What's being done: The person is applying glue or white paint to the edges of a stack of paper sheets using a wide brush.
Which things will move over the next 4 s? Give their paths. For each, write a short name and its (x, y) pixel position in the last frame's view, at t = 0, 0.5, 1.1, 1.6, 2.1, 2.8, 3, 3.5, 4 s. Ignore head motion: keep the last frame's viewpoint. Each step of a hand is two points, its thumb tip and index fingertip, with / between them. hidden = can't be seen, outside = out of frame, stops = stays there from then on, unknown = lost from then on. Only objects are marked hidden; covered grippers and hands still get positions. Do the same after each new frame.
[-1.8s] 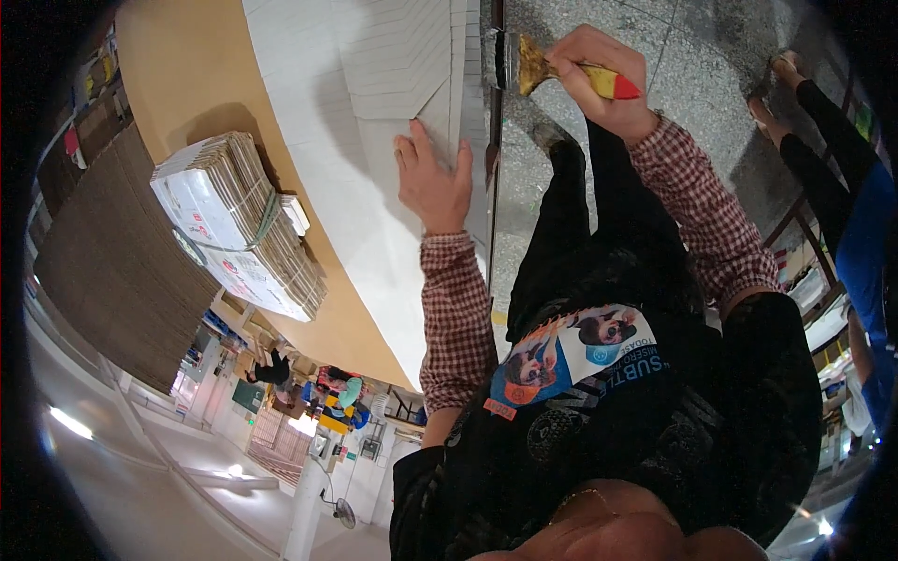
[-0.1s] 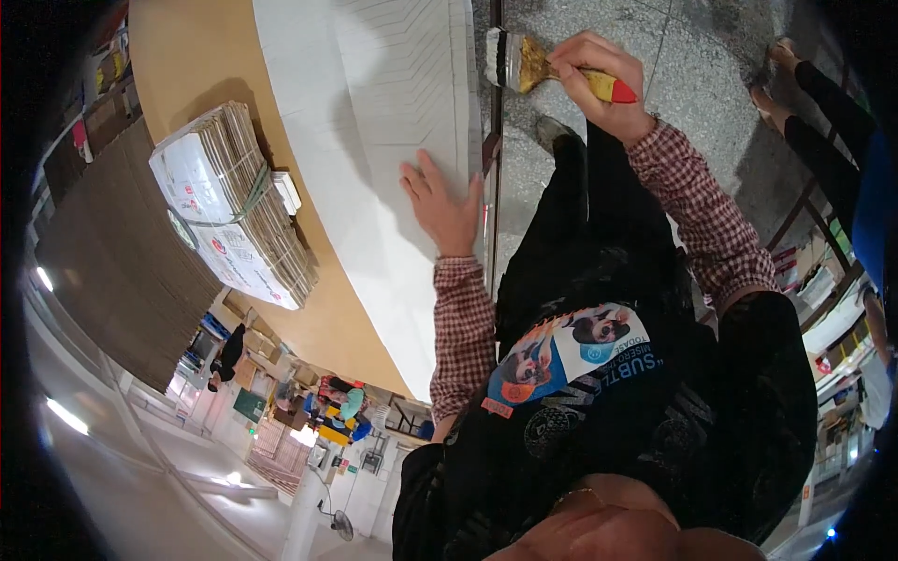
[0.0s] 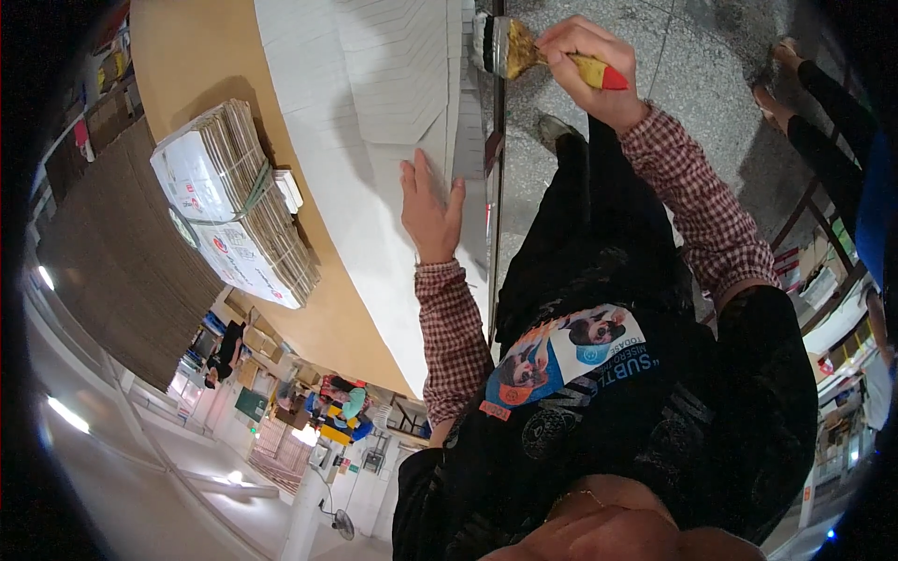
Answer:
wide brush with yellow and red handle: (530, 52) (520, 69) (544, 104) (530, 121) (541, 139) (520, 141) (523, 159) (548, 180) (525, 179)
fanned stack of white paper sheets: (404, 112) (403, 116) (412, 137) (407, 143) (416, 147) (412, 168) (411, 178) (420, 187) (420, 196)
left hand: (462, 179)/(416, 152) (460, 179)/(419, 150) (480, 197)/(422, 178) (460, 206)/(422, 178) (486, 197)/(428, 180) (462, 230)/(425, 204) (462, 229)/(425, 206) (490, 219)/(433, 210) (466, 249)/(430, 224)
right hand: (549, 53)/(550, 53) (537, 70)/(537, 68) (561, 106)/(564, 104) (542, 115)/(542, 115) (564, 139)/(564, 136) (531, 148)/(533, 141) (538, 157)/(539, 153) (568, 176)/(567, 178) (534, 179)/(538, 177)

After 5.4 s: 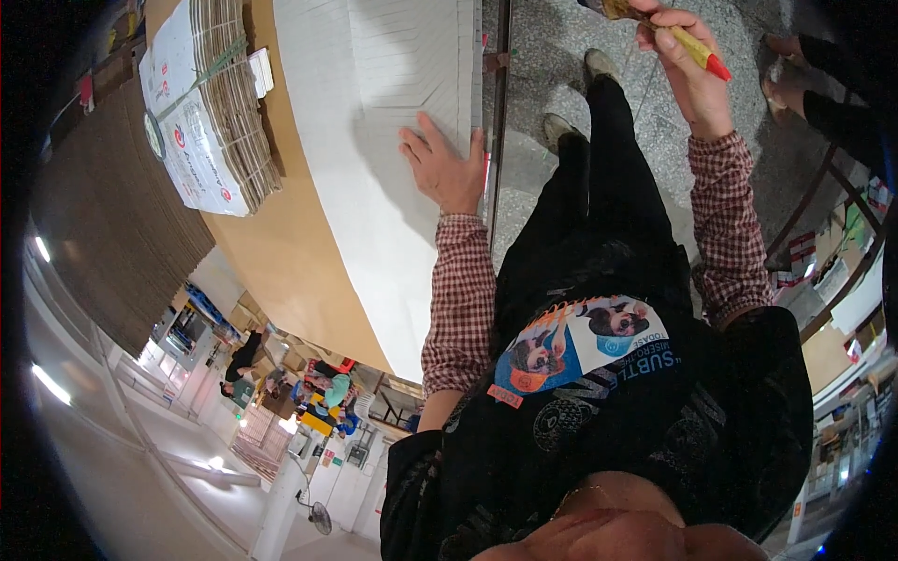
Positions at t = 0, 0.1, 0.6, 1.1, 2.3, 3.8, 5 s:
wide brush with yellow and red handle: (634, 11) (629, 13) (584, 31) (534, 21) (546, 67) (524, 103) (528, 156)
fanned stack of white paper sheets: (407, 98) (406, 100) (407, 91) (406, 94) (406, 112) (412, 148) (414, 173)
left hand: (481, 134)/(419, 116) (477, 134)/(417, 116) (466, 139)/(416, 115) (460, 142)/(422, 117) (468, 172)/(417, 148) (457, 207)/(422, 183) (456, 233)/(423, 207)
right hand: (659, 33)/(657, 21) (660, 36)/(653, 22) (614, 37)/(608, 27) (558, 26)/(554, 20) (572, 73)/(567, 72) (544, 113)/(540, 109) (548, 162)/(547, 161)

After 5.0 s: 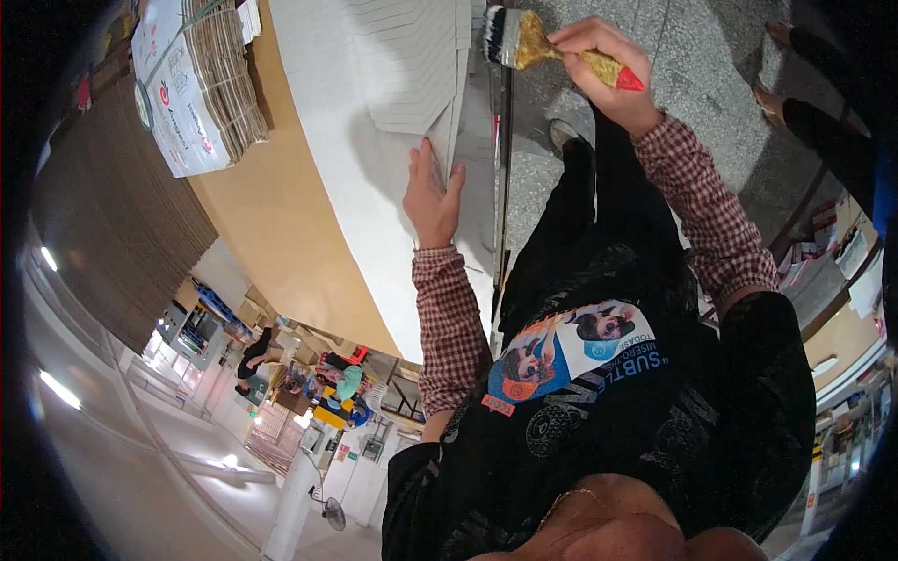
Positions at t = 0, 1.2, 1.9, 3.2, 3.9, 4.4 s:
wide brush with yellow and red handle: (544, 46) (567, 107) (533, 108) (702, 3) hidden hidden
fanned stack of white paper sheets: (413, 107) (425, 134) (416, 141) (516, 14) stops
left hand: (464, 166)/(423, 141) (483, 180)/(425, 164) (460, 190)/(428, 167) (481, 200)/(429, 186) unknown
right hand: (569, 52)/(567, 50) (589, 113)/(588, 111) (546, 110)/(547, 102) (751, 31)/(747, 12) unknown

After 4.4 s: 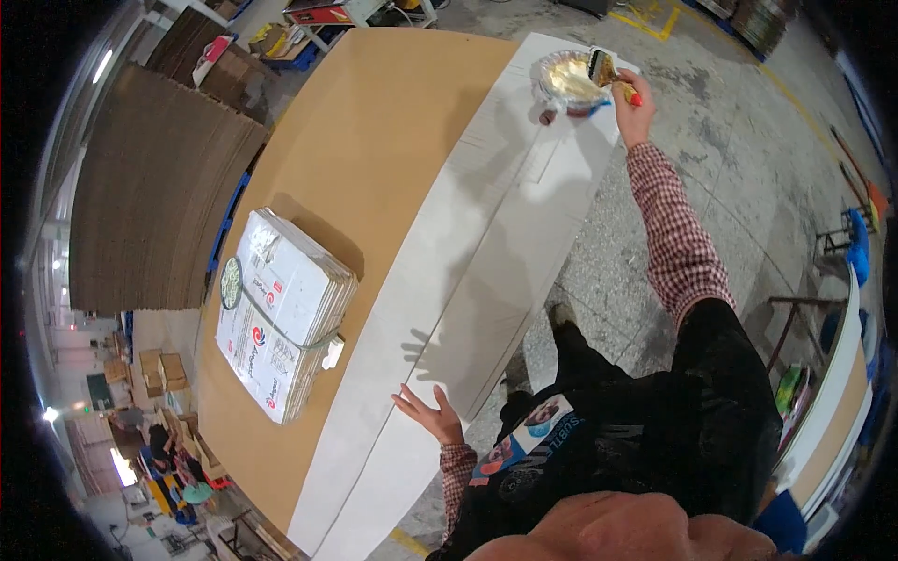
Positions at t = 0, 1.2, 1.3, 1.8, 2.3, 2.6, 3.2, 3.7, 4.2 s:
wide brush with yellow and red handle: (613, 77) (571, 80) (575, 67) (582, 59) (579, 67) (596, 59) (574, 367) (502, 483) (461, 509)
fanned stack of white paper sheets: (470, 302) (470, 302) (470, 302) (470, 302) (470, 302) (470, 302) (470, 302) (470, 302) (387, 392)
left hand: (436, 387)/(401, 385) (468, 379)/(433, 381) (468, 378)/(432, 379) (467, 376)/(432, 378) (464, 394)/(430, 392) (432, 439)/(404, 434) (412, 475)/(389, 451) (417, 493)/(388, 474) (404, 493)/(385, 471)
right hand: (615, 85)/(620, 79) (566, 74)/(568, 66) (568, 59)/(572, 56) (578, 45)/(580, 43) (572, 57)/(574, 52) (610, 39)/(610, 42) (604, 364)/(590, 364) (535, 486)/(520, 481) (479, 514)/(473, 510)

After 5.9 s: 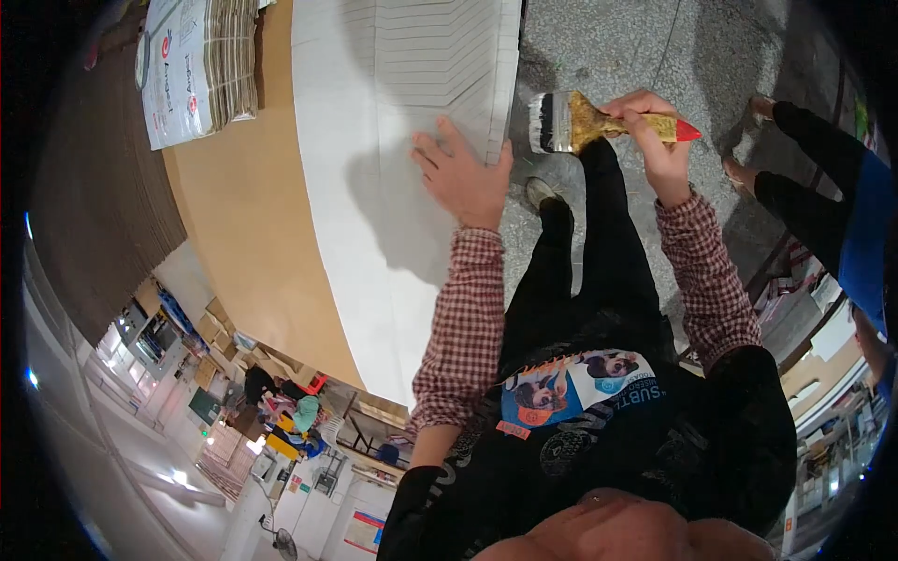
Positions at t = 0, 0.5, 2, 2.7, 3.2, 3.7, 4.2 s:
wide brush with yellow and red handle: (593, 123) (583, 127) (552, 153) (560, 220) (548, 202) (539, 221) (549, 251)
fanned stack of white paper sheets: (435, 105) (423, 125) (413, 152) (416, 163) (413, 172) (415, 173) (417, 200)
left hand: (509, 152)/(446, 124) (480, 206)/(437, 171) (461, 243)/(433, 209) (490, 236)/(433, 218) (467, 267)/(433, 236) (470, 265)/(436, 235) (475, 290)/(426, 273)
right hand: (624, 113)/(615, 116) (605, 121)/(599, 122) (571, 158)/(565, 155) (581, 220)/(578, 218) (562, 209)/(561, 203) (556, 227)/(554, 223) (566, 252)/(564, 251)

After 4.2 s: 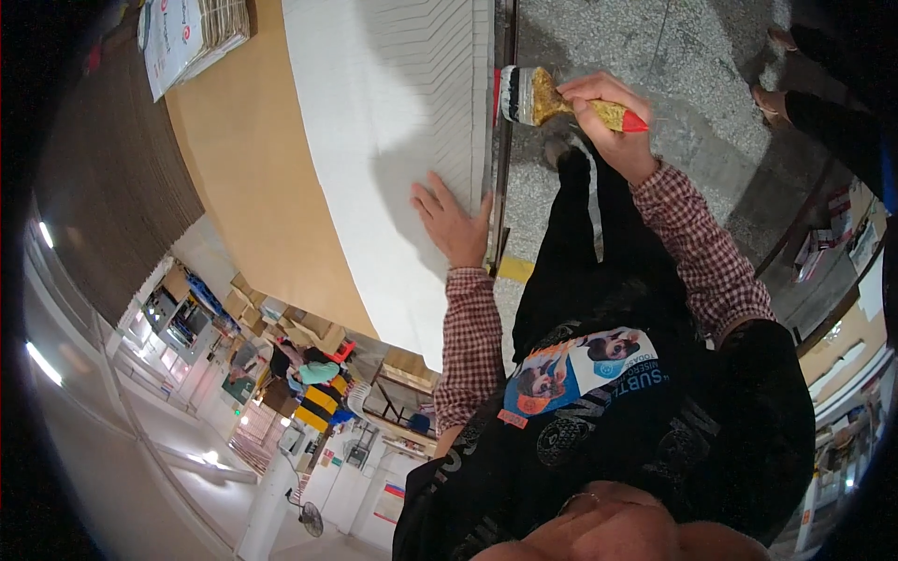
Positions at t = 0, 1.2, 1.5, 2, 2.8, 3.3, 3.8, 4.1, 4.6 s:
wide brush with yellow and red handle: (554, 101) (555, 170) (539, 153) (533, 175) (535, 204) (530, 225) (544, 255) (527, 240) (524, 262)
fanned stack of white paper sheets: (424, 126) (428, 157) (420, 173) (423, 179) (428, 204) (431, 206) (435, 215) (431, 231) (431, 240)
left hand: (485, 194)/(426, 175) (494, 213)/(437, 199) (469, 232)/(432, 205) (471, 229)/(437, 201) (472, 257)/(436, 230) (475, 256)/(442, 227) (489, 268)/(441, 259) (474, 283)/(440, 259) (480, 279)/(445, 257)
right hand: (575, 100)/(573, 99) (574, 175)/(570, 170) (556, 159)/(552, 154) (547, 183)/(546, 177) (545, 213)/(544, 206) (542, 230)/(542, 224) (558, 260)/(556, 255) (537, 247)/(536, 242) (535, 268)/(535, 262)

